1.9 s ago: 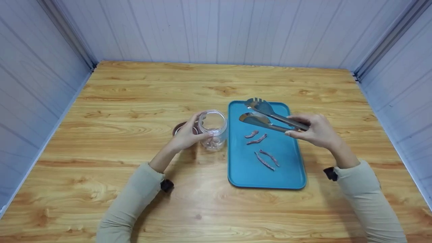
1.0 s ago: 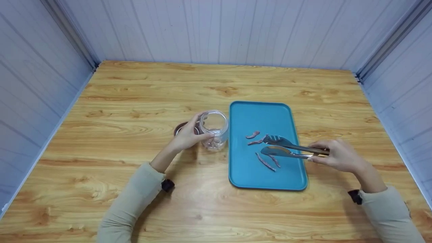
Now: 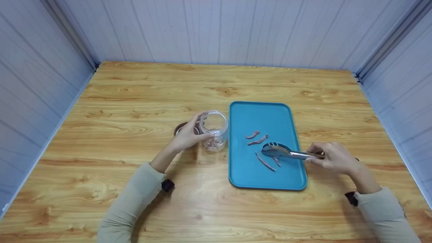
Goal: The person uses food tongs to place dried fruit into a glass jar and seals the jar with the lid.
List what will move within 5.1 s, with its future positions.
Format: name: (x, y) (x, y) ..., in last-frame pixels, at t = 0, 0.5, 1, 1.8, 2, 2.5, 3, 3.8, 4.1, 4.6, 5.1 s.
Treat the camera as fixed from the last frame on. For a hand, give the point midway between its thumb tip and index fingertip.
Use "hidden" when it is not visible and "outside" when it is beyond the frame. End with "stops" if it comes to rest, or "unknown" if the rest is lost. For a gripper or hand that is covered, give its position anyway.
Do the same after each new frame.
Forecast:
metal food tongs: (296, 154) (296, 152) (297, 144) (287, 129) (283, 126) (272, 118) (258, 112) (242, 110) (240, 114) (258, 117) (279, 129)
long curved dried fruit strip: (276, 160) (277, 157) (274, 147) (263, 132) (261, 131) (250, 124) (236, 119) (219, 115) hidden hidden hidden
right hand: (305, 157) (305, 156) (306, 149) (299, 133) (295, 131) (285, 122) (272, 115) (253, 114) (251, 117) (269, 121) (291, 133)

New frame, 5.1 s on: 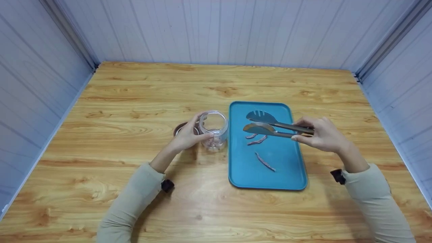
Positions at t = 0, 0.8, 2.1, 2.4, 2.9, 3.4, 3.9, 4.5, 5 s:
metal food tongs: (279, 129) (289, 151) (287, 156) (287, 155) (289, 147) (287, 136) (280, 126) (266, 119) (253, 117)
right hand: (290, 133) (300, 154) (297, 160) (296, 158) (298, 151) (298, 141) (292, 130) (278, 122) (264, 119)

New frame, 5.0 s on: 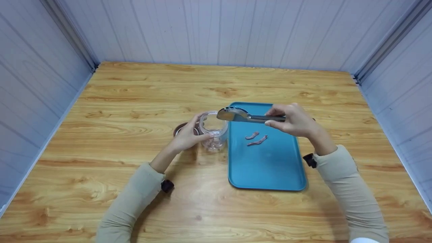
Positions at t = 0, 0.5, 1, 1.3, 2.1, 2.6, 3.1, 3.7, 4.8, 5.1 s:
metal food tongs: (252, 118) (241, 117) (240, 117) (249, 114) (284, 124) (295, 136) (296, 140) (296, 143) (299, 137) (300, 132)
wavy dried fruit strip: (258, 142) (258, 142) (258, 142) (258, 142) (258, 142) (258, 142) (258, 142) (257, 142) (259, 132) (259, 127)
right hand: (263, 120) (252, 119) (251, 119) (260, 117) (294, 128) (303, 139) (304, 144) (302, 146) (308, 140) (310, 136)

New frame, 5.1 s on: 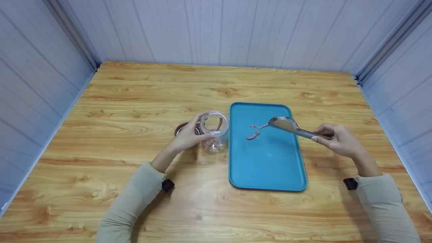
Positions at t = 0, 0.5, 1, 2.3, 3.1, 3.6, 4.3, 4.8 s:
metal food tongs: (301, 132) (297, 124) (283, 119) (264, 117) (283, 132) (279, 138) stops
wavy dried fruit strip: (260, 127) (254, 119) (239, 117) (211, 124) stops
right hand: (311, 137) (307, 128) (294, 122) (275, 122) (290, 135) (285, 139) stops

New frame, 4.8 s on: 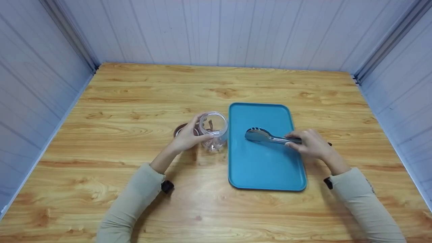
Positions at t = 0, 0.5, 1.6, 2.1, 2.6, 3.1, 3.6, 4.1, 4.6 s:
metal food tongs: (277, 139) (278, 137) (278, 124) (268, 117) (254, 115) (245, 120) (256, 114) (278, 111) (296, 112)
short dried fruit strip: hidden (254, 137) (252, 123) (240, 117) (225, 117) hidden hidden hidden hidden
right hand: (283, 141) (284, 139) (288, 127) (278, 120) (263, 118) (254, 122) (264, 118) (284, 116) (300, 119)

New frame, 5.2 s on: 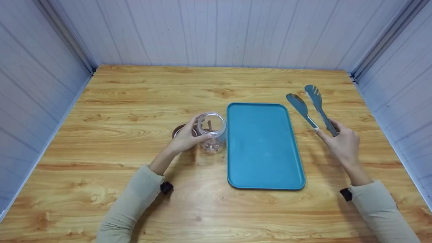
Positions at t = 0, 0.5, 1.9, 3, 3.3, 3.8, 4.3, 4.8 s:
metal food tongs: (317, 118) (321, 125) (325, 141) stops
right hand: (320, 123) (324, 130) (322, 146) (325, 132) (321, 124) (308, 119) (286, 116) (264, 113)

